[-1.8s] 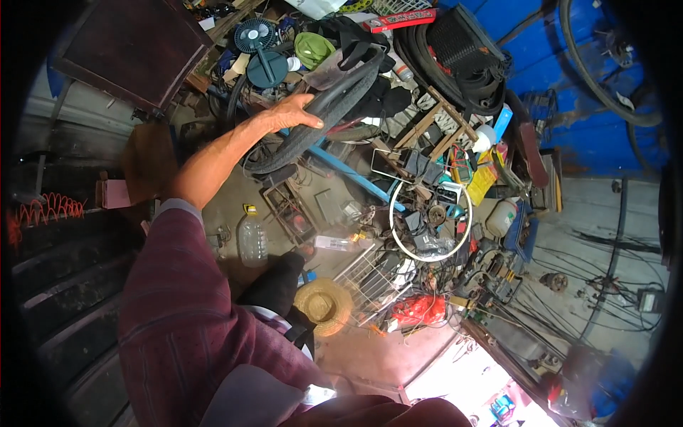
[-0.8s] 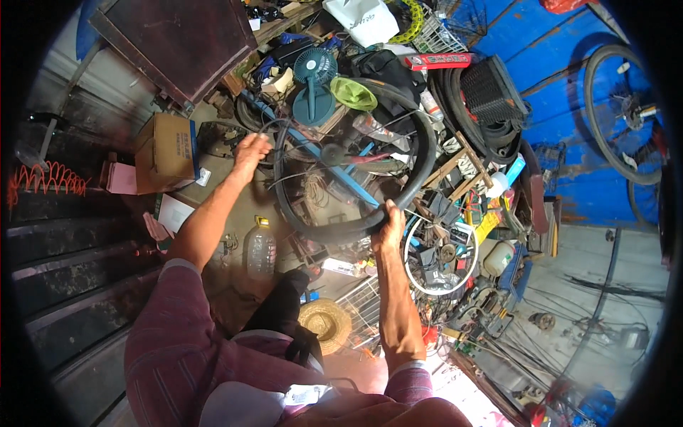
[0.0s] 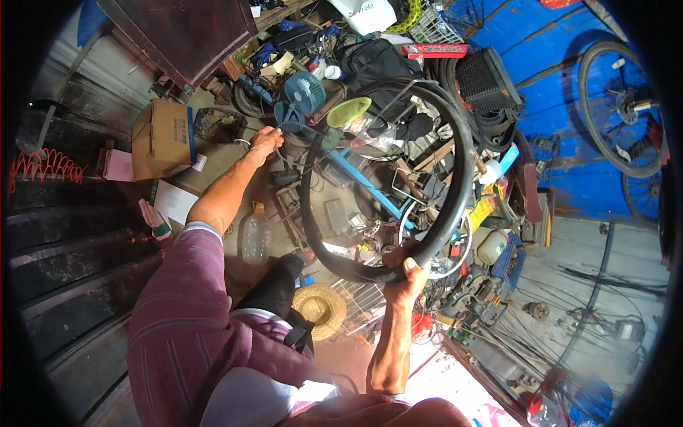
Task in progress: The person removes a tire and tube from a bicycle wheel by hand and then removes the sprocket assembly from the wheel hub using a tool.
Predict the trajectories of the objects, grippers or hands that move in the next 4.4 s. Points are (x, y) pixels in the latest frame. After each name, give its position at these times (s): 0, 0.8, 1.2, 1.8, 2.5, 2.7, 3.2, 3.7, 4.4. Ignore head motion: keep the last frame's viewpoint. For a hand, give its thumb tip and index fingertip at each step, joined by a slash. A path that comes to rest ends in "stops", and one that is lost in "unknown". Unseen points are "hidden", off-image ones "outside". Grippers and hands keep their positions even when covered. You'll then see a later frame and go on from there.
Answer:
black bicycle tire with inner tube: (386, 181) (383, 234) (392, 262) (386, 254) (339, 236) (349, 245) (338, 240) (334, 245) (351, 285)
thin black cable: (272, 133) (330, 175) (311, 172) (309, 188) (303, 175) (312, 173) (314, 177) (332, 192) (293, 262)
small teal desk fan: (299, 102) (275, 169) stops
light green cap: (349, 112) (351, 140) (352, 155) (337, 161) (343, 160) (343, 174) (349, 178) (360, 196) (358, 235)
left hand: (280, 130)/(282, 135) (345, 181)/(342, 184) (324, 180)/(319, 178) (314, 201)/(308, 195) (303, 187)/(296, 188) (308, 177)/(300, 185) (312, 169)/(314, 183) (323, 182)/(335, 197) (269, 270)/(268, 274)
right hand: (409, 259)/(409, 246) (358, 356)/(366, 334) (359, 379)/(362, 357) (362, 367)/(363, 348) (340, 309)/(348, 301) (356, 316)/(362, 307) (337, 308)/(346, 300) (326, 293)/(329, 283) (363, 324)/(365, 320)

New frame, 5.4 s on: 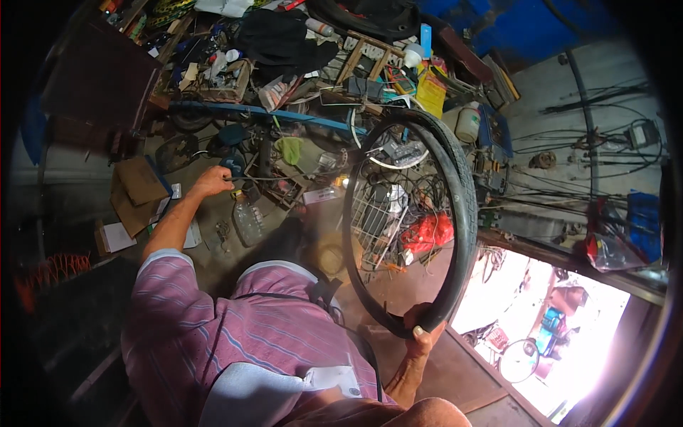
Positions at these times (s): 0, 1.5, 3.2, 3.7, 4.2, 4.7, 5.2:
black bicycle tire with inner tube: (410, 222) (365, 225) (424, 328) (439, 343) (443, 365) (456, 375) (485, 361)
thin black cable: (261, 178) (225, 116) hidden hidden hidden hidden hidden
left hand: (233, 186)/(227, 180) (207, 130)/(205, 139) (255, 118)/(250, 117) (331, 206)/(327, 205) (364, 277)/(358, 274) (411, 283)/(405, 279) (479, 276)/(474, 274)
right hand: (417, 328)/(420, 310) (372, 290)/(377, 282) (409, 357)/(412, 357) (420, 370)/(424, 366) (433, 374)/(432, 371) (448, 385)/(444, 383) (481, 370)/(474, 370)

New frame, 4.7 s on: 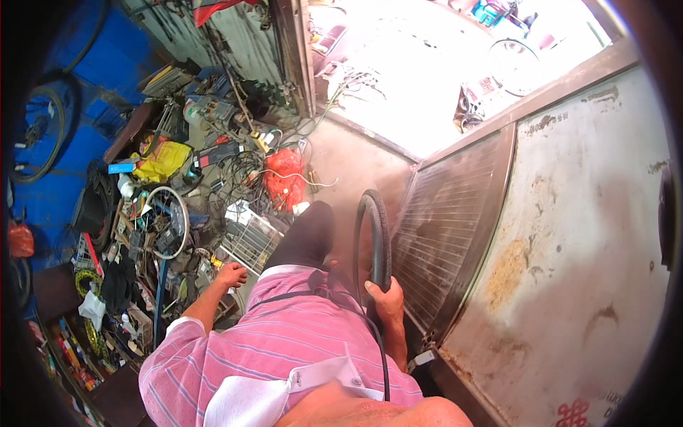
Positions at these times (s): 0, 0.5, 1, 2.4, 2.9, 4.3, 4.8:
black bicycle tire with inner tube: (372, 256) (409, 173) (433, 129) (466, 66) (471, 69) (475, 48) (472, 48)
left hand: (246, 269)/(245, 271) (273, 170)/(272, 174) (285, 140)/(283, 145) (348, 58)/(347, 61) (376, 33)/(374, 37) (393, 21)/(392, 23) (408, 21)/(407, 23)
right hand: (370, 282)/(376, 280) (409, 192)/(414, 198) (434, 145)/(438, 152) (469, 66)/(469, 74) (473, 72)/(472, 78) (476, 48)/(477, 56) (474, 47)/(474, 55)

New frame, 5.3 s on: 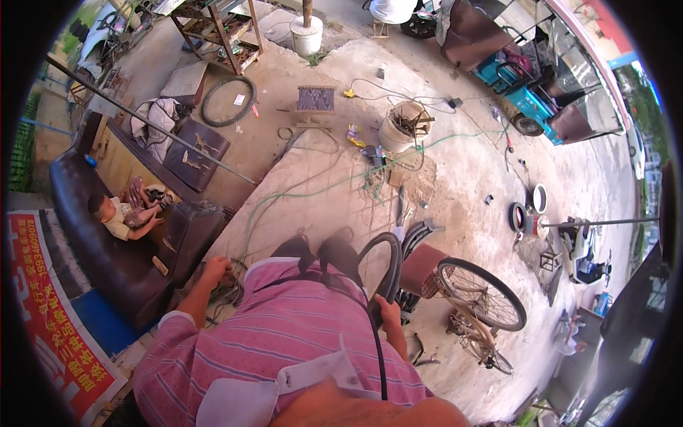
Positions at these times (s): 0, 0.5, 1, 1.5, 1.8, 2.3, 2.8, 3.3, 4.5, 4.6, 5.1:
black bicycle tire with inner tube: (379, 278) (400, 239) (408, 215) (415, 191) (421, 181) (413, 186) (414, 190) (414, 190) (416, 195) (416, 195) (415, 169)
left hand: (228, 260)/(230, 262) (270, 238)/(271, 242) (270, 194)/(270, 197) (309, 147)/(307, 152) (339, 135)/(336, 140) (386, 114)/(384, 115) (390, 115)/(388, 116) (393, 109)/(391, 108) (331, 151)/(330, 151) (329, 154)/(329, 154) (320, 165)/(320, 166)
right hand: (378, 296)/(378, 299) (401, 250)/(400, 256) (409, 225)/(408, 231) (417, 199)/(416, 206) (421, 192)/(420, 198) (413, 199)/(413, 203) (412, 201)/(410, 204) (412, 200)/(409, 204) (439, 198)/(432, 205) (438, 196)/(434, 204) (425, 176)/(422, 181)

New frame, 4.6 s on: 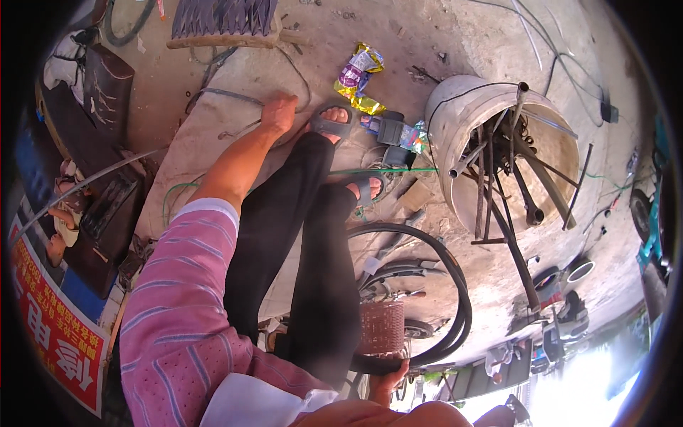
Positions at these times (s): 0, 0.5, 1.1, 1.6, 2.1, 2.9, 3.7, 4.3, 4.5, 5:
black bicycle tire with inner tube: (401, 297) (406, 315) (424, 380) (407, 405) (403, 416) (399, 410) (402, 405) (410, 408) (416, 398) (444, 377)
long metal T-handle wrench: (275, 139) (247, 161) (171, 272) (177, 336) (185, 323) (162, 309) (165, 323) (136, 273) (114, 282) (134, 312)
left hand: (288, 110)/(290, 107) (221, 200)/(223, 198) (163, 300)/(161, 301) (175, 343)/(173, 342) (181, 331)/(182, 330) (169, 322)/(170, 325) (163, 328)/(165, 330) (135, 278)/(135, 263) (122, 285)/(120, 282) (149, 302)/(146, 305)
right hand: (406, 359)/(394, 354) (398, 356)/(390, 352) (405, 398)/(398, 391) (443, 420)/(434, 410) outside/(438, 421) outside/(450, 413) (407, 422)/(409, 407) (376, 420)/(377, 407) (389, 413)/(385, 399) (428, 386)/(423, 382)

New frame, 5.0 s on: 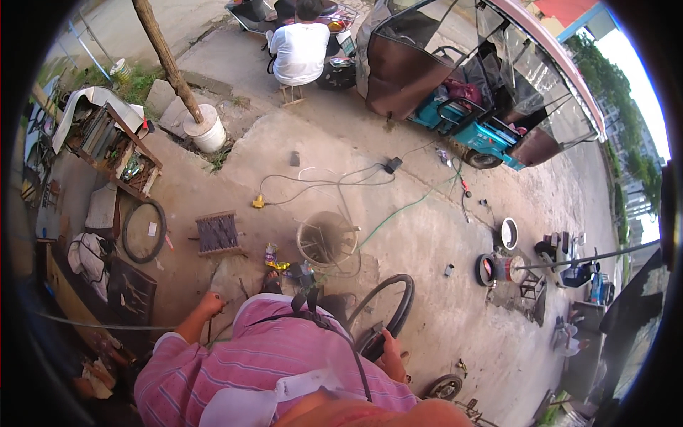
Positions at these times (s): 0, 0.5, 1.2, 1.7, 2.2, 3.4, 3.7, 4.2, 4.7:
black bicycle tire with inner tube: (381, 317) (412, 320) (451, 329) (475, 318) (502, 298) (512, 268) (509, 275) (506, 297) (503, 300)
long metal T-handle wrench: (213, 318) (269, 318) hidden hidden (425, 291) (483, 345) (488, 346) (497, 363) (516, 355)
left hand: (224, 303)/(223, 306) (281, 309)/(279, 312) (361, 286)/(355, 287) (403, 259)/(397, 260) (431, 282)/(431, 284) (480, 337)/(481, 339) (489, 346)/(488, 346) (500, 365)/(501, 365) (513, 354)/(514, 353)
right hand: (382, 329)/(381, 333) (413, 331)/(410, 334) (450, 340)/(446, 343) (475, 328)/(472, 331) (503, 307)/(501, 311) (520, 277)/(520, 280) (519, 281)/(519, 283) (515, 293)/(514, 293) (513, 296)/(511, 295)

